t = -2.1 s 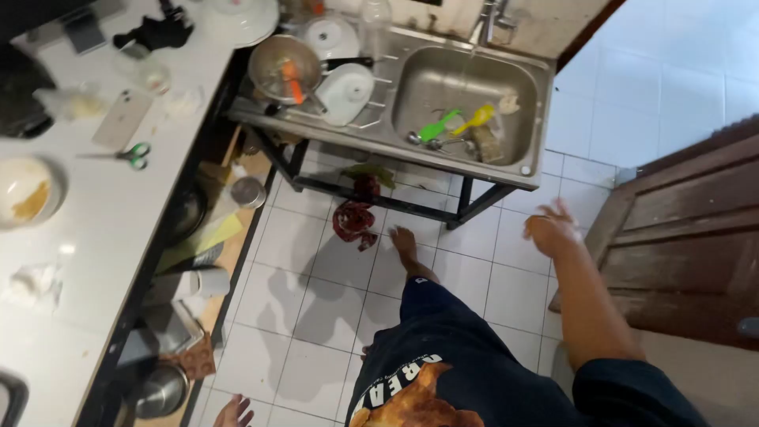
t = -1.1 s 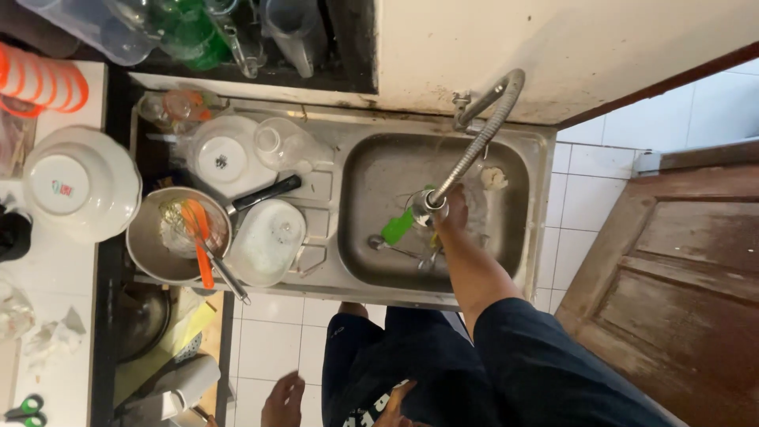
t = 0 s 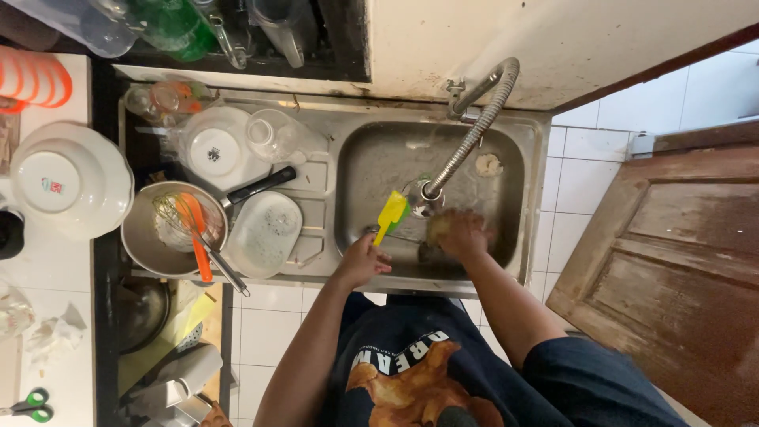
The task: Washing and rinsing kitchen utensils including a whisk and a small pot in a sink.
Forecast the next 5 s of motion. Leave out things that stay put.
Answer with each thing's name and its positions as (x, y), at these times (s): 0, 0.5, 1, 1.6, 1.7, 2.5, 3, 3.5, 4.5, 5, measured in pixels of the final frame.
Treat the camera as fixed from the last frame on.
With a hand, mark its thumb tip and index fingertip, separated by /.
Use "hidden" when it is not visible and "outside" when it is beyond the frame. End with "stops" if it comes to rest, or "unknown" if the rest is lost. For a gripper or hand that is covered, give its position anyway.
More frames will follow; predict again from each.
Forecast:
yellow plastic spatula: (389, 217) (399, 226) (413, 239) (421, 226) (423, 225) (411, 205) (404, 193) (414, 199) (416, 185) (418, 199)
worn yellowish dish sponge: (441, 229) (459, 216) (422, 227) (449, 220) (438, 228) (415, 217) (455, 217) (475, 215) stops
left hand: (375, 246)/(380, 237) (388, 253)/(389, 258) (411, 251)/(409, 259) (410, 248)/(411, 263) (415, 244)/(417, 259) (403, 238)/(408, 247) (406, 216)/(416, 218) (416, 215)/(420, 213) (421, 205)/(419, 201) (413, 190)/(409, 190)
right hand: (439, 233)/(454, 207) (453, 214)/(475, 199) (416, 221)/(417, 231) (455, 213)/(455, 220) (437, 224)/(431, 223) (413, 212)/(414, 218) (456, 226)/(471, 220) (430, 204)/(428, 202) (425, 178)/(425, 178) (420, 199)/(417, 193)

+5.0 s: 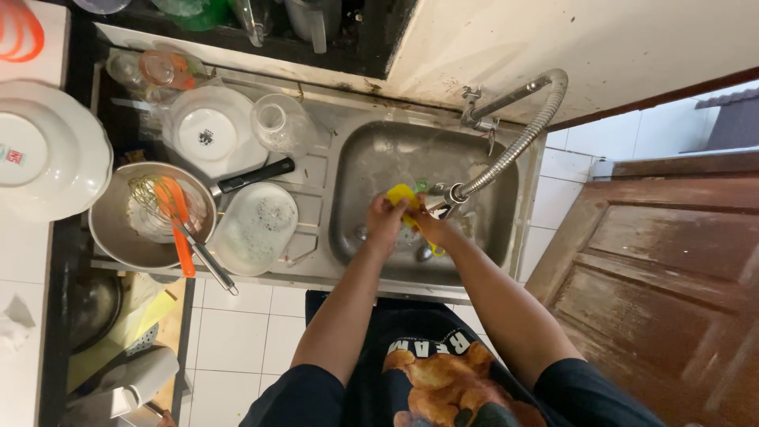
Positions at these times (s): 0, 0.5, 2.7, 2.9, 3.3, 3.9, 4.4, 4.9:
worn yellowish dish sponge: (463, 224) (463, 224) (463, 224) (463, 224) (463, 224) (463, 224) (431, 233) (446, 234)
metal wire whisk: (187, 236) (187, 236) (187, 236) (187, 236) (189, 243) (239, 263) (341, 269) (379, 258)
right hand: (407, 206)/(404, 200) (403, 219)/(405, 211) (394, 279)/(402, 264) (329, 242)/(341, 236) (191, 255)/(210, 218) (233, 287)/(254, 266) (421, 243)/(443, 210) (456, 231)/(479, 217)

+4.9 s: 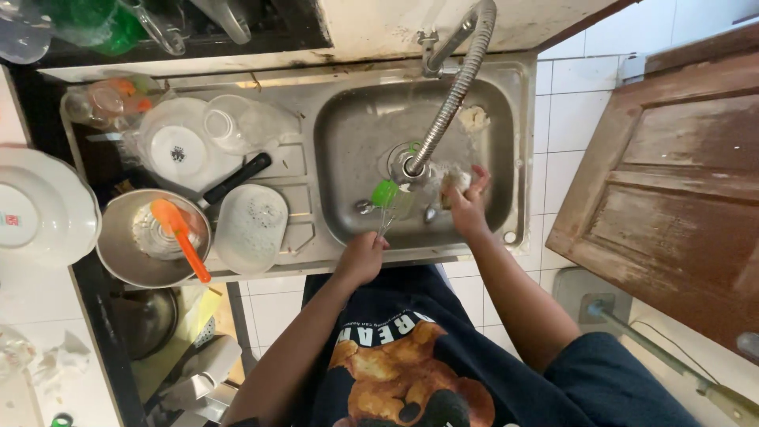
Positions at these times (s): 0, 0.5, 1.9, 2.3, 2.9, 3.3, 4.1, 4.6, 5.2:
worn yellowish dish sponge: (455, 186) (439, 197) (411, 184) (437, 179) (451, 153) (408, 194) (444, 169) (404, 182) (423, 173)
metal wire whisk: (383, 230) (415, 224) (364, 213) (377, 209) (386, 209) (394, 214) (396, 214) (375, 215) (366, 205)
left hand: (381, 238)/(385, 249) (415, 245)/(411, 244) (368, 220)/(368, 223) (364, 221)/(365, 224) (372, 221)/(369, 232) (390, 226)/(388, 231) (393, 234)/(394, 239) (365, 232)/(366, 236) (350, 215)/(352, 215)
right hand: (458, 185)/(481, 165) (474, 159)/(456, 189) (407, 202)/(406, 193) (426, 159)/(431, 163) (464, 135)/(454, 144) (424, 185)/(430, 185) (433, 153)/(436, 168) (405, 191)/(411, 179) (421, 151)/(420, 155)

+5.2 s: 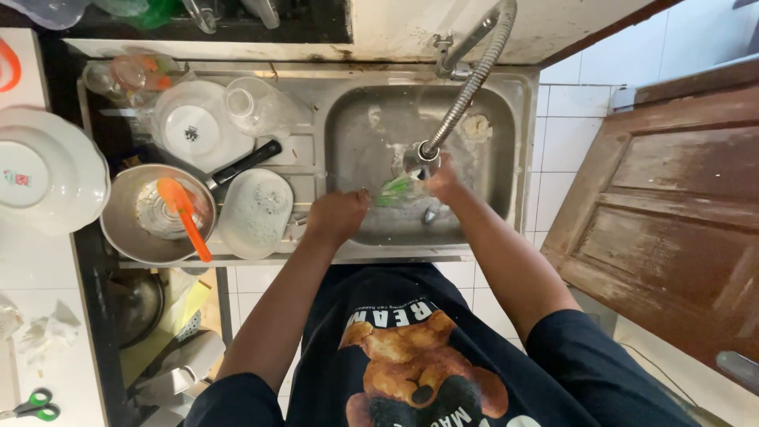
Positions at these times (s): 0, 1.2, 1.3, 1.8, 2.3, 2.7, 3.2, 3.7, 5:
worn yellowish dish sponge: (427, 173) (428, 171) (435, 163) (440, 184) stops
metal wire whisk: (368, 202) (386, 211) (382, 211) (400, 193) (380, 188) (391, 174) (418, 174) (426, 173) (463, 189)
left hand: (356, 205)/(356, 206) (385, 219)/(381, 234) (383, 217)/(374, 233) (401, 198)/(400, 212) (384, 201)/(383, 213) (388, 197)/(386, 211) (423, 187)/(430, 183) (434, 181)/(436, 174) (395, 162)/(409, 157)
right hand: (427, 151)/(426, 155) (441, 150)/(436, 148) (439, 142)/(433, 150) (407, 150)/(404, 159) (382, 137)/(388, 139) (409, 109)/(403, 128) (421, 108)/(400, 121) (412, 166)/(429, 161) (422, 178)/(446, 183)

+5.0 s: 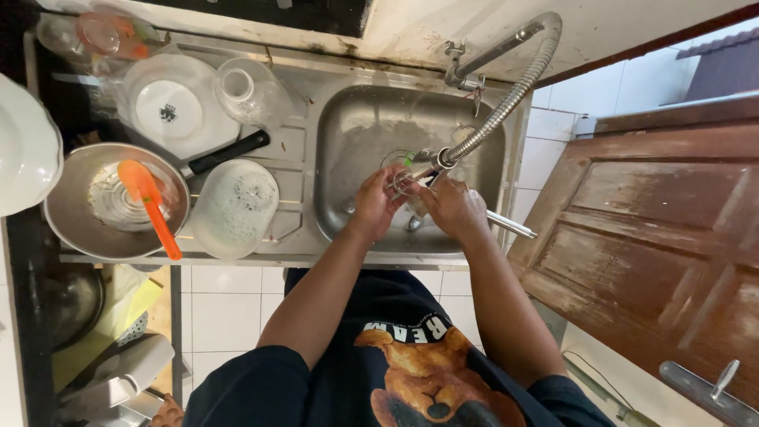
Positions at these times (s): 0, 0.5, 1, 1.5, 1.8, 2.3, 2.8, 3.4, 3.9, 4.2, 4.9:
metal wire whisk: (453, 204) (460, 201) (392, 171) (376, 168) (387, 174) (404, 177) (384, 162) (390, 167) (395, 172) (391, 173) (389, 177)
left hand: (387, 170)/(401, 167) (394, 164)/(401, 168) (344, 133)/(352, 138) (323, 125)/(336, 128) (320, 127)/(334, 127) (363, 146)/(382, 144) (377, 154)/(395, 154) (377, 153)/(400, 153) (381, 150)/(397, 140) (386, 154)/(403, 147) (388, 149)/(403, 152)
right hand: (416, 190)/(437, 196) (422, 192)/(433, 182) (393, 180)/(406, 168) (380, 182)/(376, 174) (402, 191)/(403, 174) (400, 184)/(416, 175) (365, 141)/(379, 140) (376, 154)/(384, 151) (390, 154)/(396, 149) (389, 156)/(395, 151) (393, 152)/(400, 143)

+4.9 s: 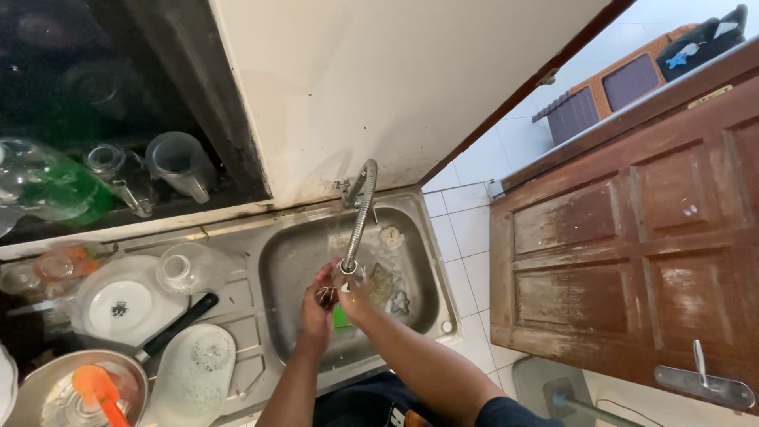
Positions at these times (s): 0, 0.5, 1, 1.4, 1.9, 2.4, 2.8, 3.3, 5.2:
metal wire whisk: (327, 295) (330, 294) (333, 292) (337, 290) (348, 290) (347, 302) (359, 308) (378, 316) hidden
left hand: (321, 273)/(334, 271) (342, 274)/(344, 265) (327, 267)/(338, 280) (314, 277)/(332, 288) (300, 273)/(322, 273) (334, 314)/(324, 296) (340, 317)/(331, 303) (350, 364)/(340, 317) unknown
right hand: (322, 275)/(325, 266) (334, 270)/(338, 258) (334, 269)/(339, 254) (336, 271)/(337, 257) (359, 297)/(364, 299) (353, 310)/(360, 298) (373, 310)/(384, 301) (384, 319)/(390, 314) (312, 360)/(317, 334)

